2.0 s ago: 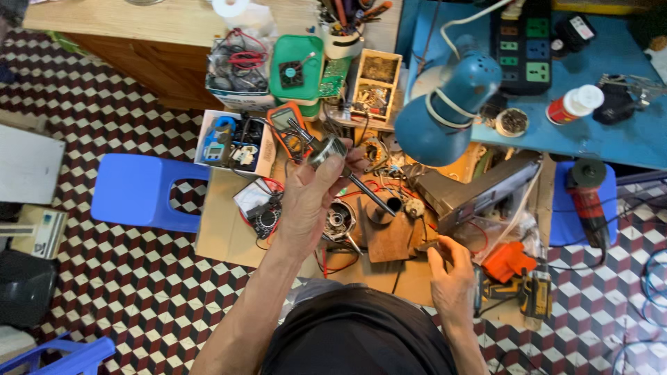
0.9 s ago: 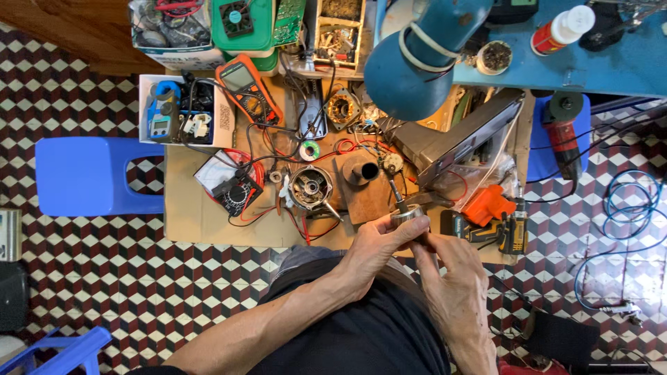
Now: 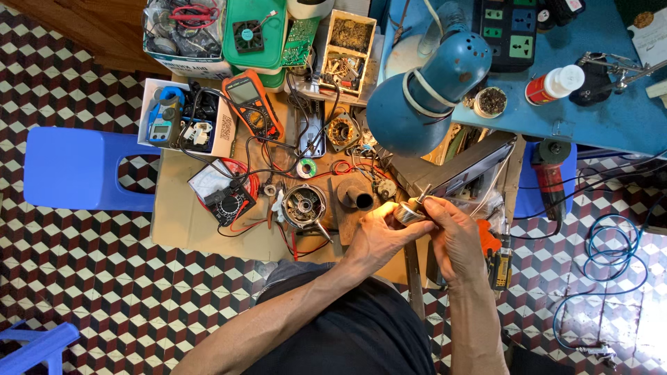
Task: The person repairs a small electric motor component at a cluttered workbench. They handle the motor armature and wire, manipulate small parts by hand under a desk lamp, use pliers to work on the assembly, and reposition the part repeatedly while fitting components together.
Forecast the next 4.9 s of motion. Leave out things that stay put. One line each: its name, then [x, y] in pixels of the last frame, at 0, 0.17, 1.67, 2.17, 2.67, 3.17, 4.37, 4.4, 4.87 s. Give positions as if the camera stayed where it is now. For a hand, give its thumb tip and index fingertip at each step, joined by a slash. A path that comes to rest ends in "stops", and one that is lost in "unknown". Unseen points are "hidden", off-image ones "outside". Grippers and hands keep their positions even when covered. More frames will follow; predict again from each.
metal motor rotor with shaft: [409, 213] [408, 213] [310, 245] [297, 235] [279, 243] [291, 223] [291, 238] stops
left hand: [427, 227]/[411, 225] [426, 226]/[410, 220] [325, 255]/[309, 236] [315, 240]/[299, 229] [300, 243]/[283, 237] [310, 227]/[292, 217] [313, 238]/[292, 228] [313, 239]/[292, 229] [308, 236]/[291, 227]
right hand: [433, 204]/[424, 199] [432, 206]/[423, 199] [434, 235]/[425, 230] [411, 184]/[414, 176] [378, 168]/[392, 143] [388, 186]/[402, 157] [378, 116]/[400, 113] [378, 115]/[400, 112] [350, 142]/[367, 140]

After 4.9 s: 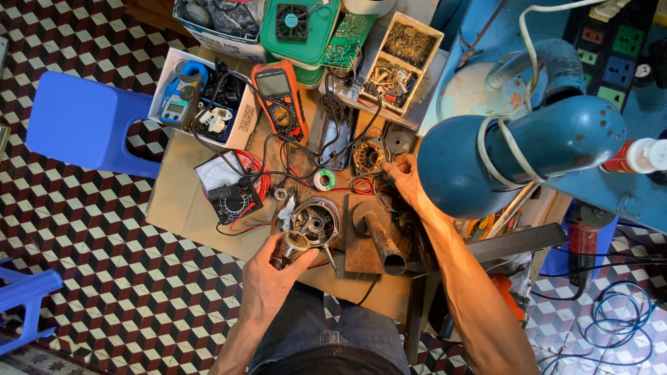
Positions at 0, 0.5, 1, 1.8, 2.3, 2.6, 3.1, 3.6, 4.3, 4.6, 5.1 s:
metal motor rotor with shaft: [292, 248] [292, 246] [292, 241] [299, 232] [310, 225] [310, 224] [371, 194] [356, 204] stops
motor stator with copper windings: [368, 156] [368, 156] [363, 168] [359, 175] [368, 175] [368, 175] [367, 168] [363, 174] stops
left hand: [312, 253]/[294, 238] [313, 251]/[297, 239] [314, 247]/[295, 233] [317, 239]/[302, 226] [328, 236]/[310, 224] [329, 232]/[310, 222] [376, 215]/[370, 187] [357, 222]/[358, 176] [359, 222]/[362, 170] stops
right hand: [376, 157]/[395, 157] [369, 154]/[400, 141] [370, 174]/[380, 143] [356, 193]/[359, 164] [397, 162]/[399, 156] [390, 168]/[396, 156] [405, 151]/[408, 155] [408, 155]/[416, 138] [388, 170]/[383, 159] [387, 165]/[386, 153] [383, 166]/[379, 157]

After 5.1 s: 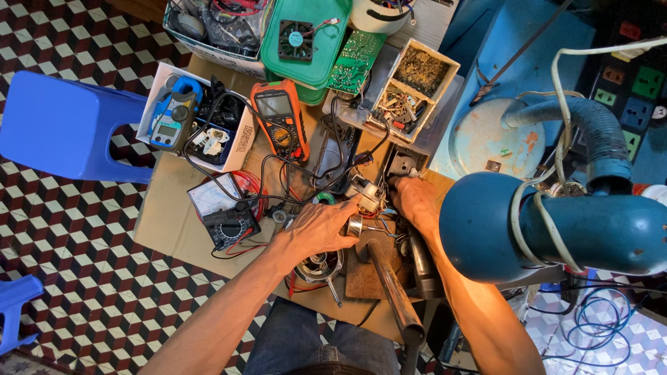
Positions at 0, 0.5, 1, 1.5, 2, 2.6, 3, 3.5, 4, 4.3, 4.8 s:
metal motor rotor with shaft: [354, 226] [354, 220] [351, 219] [376, 217] [352, 216] [248, 272] [260, 249] [246, 246] stops
motor stator with copper windings: [364, 194] [363, 191] [369, 167] stops
small metal bushing: hidden hidden [416, 230] [417, 233] [417, 229] [417, 295] [384, 328] [365, 324] [450, 290] [443, 224] [407, 209]
crumpled white tissue: [286, 234] [286, 234] [286, 234] [286, 234] [286, 234] [286, 234] [286, 234] [293, 225] [339, 186] [394, 187] [388, 193]
left hand: [358, 243]/[362, 190] [361, 238]/[363, 184] [360, 240]/[357, 187] [380, 239]/[390, 190] [364, 240]/[359, 189] [264, 279]/[248, 259] [269, 257]/[261, 228] [296, 243]/[305, 220] [345, 177]/[354, 166] [405, 175]/[419, 168] [404, 176]/[417, 172]
right hand: [385, 187]/[380, 176] [388, 183]/[393, 176] [421, 238]/[428, 226] [431, 238]/[437, 229] [434, 239]/[435, 228] [425, 302]/[422, 292] [389, 336]/[389, 325] [370, 332]/[371, 320] [446, 296]/[454, 292] [444, 232]/[452, 223] [411, 216]/[416, 204]

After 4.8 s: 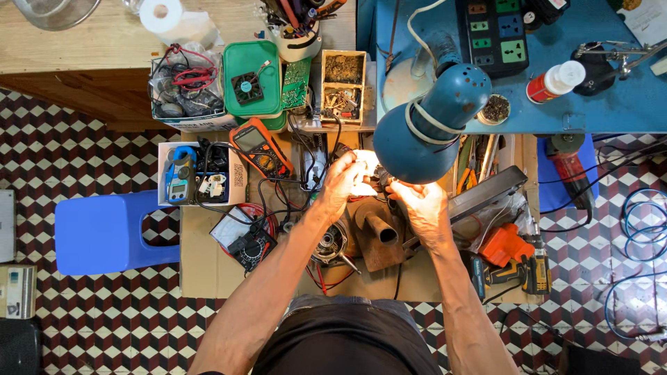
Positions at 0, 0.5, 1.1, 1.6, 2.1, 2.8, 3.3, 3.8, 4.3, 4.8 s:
crumpled white tissue: [364, 172] [373, 177] [379, 173] [373, 186] [383, 178] [373, 199] [373, 201] [376, 197] [378, 194] [385, 199]
left hand: [370, 153]/[379, 147] [380, 165]/[386, 158] [385, 171]/[391, 170] [385, 185]/[378, 180] [386, 184]/[389, 172] [379, 176]/[393, 172] [380, 181]/[391, 174] [383, 166]/[399, 166] [388, 173]/[398, 167] [392, 187]/[399, 184]

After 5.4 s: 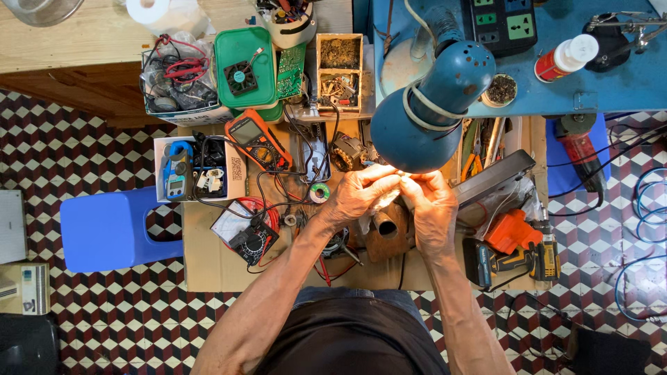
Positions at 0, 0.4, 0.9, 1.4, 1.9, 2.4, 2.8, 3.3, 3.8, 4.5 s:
crumpled white tissue: [385, 199] [406, 185] [405, 189] [405, 198] [410, 190] [410, 194] [408, 191] [381, 189] [318, 172] [340, 174]
left hand: [394, 180]/[405, 174] [398, 181]/[401, 172] [397, 180]/[397, 165] [402, 185]/[402, 173] [399, 181]/[407, 170] [399, 183]/[408, 172] [398, 183]/[404, 168] [369, 179]/[374, 166] [293, 164]/[297, 149] [333, 172]/[336, 161]
right hand: [404, 182]/[408, 173] [416, 178]/[422, 172] [412, 175]/[410, 168] [407, 182]/[408, 172] [412, 186]/[411, 174] [413, 186]/[413, 178] [407, 185]/[409, 178] [417, 187]/[416, 180] [397, 145]/[411, 148] [421, 138]/[427, 139]

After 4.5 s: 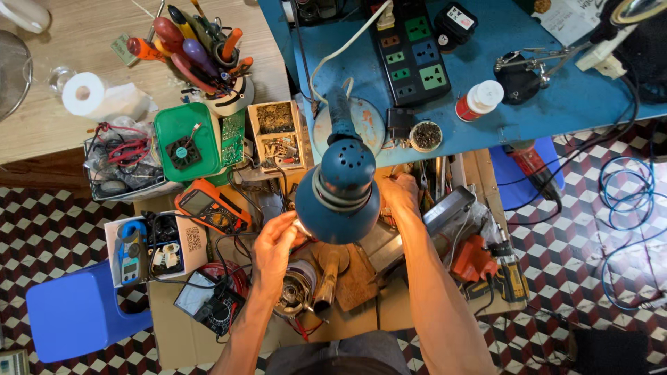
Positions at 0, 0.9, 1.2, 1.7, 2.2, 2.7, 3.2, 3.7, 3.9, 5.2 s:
small metal bushing: hidden [355, 227] [357, 229] [364, 232] [364, 232] [365, 232] stops
crumpled white tissue: [300, 226] [361, 227] [361, 227] [370, 230] [368, 227] [367, 228] [372, 227] [374, 229] [376, 229] [371, 230]
thin looped metal wire: hidden [421, 249] [423, 250] [428, 247] [436, 252] [432, 250] [432, 249] [438, 256] stops
left hand: [293, 226]/[295, 213] [351, 227]/[354, 213] [351, 233]/[358, 216] [358, 238]/[365, 221] [358, 238]/[366, 222] [358, 240]/[365, 223] [363, 234]/[369, 220] [363, 236]/[368, 219] stops
right hand: [377, 175]/[384, 175] [375, 233]/[382, 231] [376, 234]/[383, 233] [382, 235]/[388, 232] [387, 236]/[395, 234] [380, 237]/[386, 233] [387, 234]/[391, 232] [389, 239]/[396, 236] [392, 238]/[399, 236] [383, 239]/[389, 237]

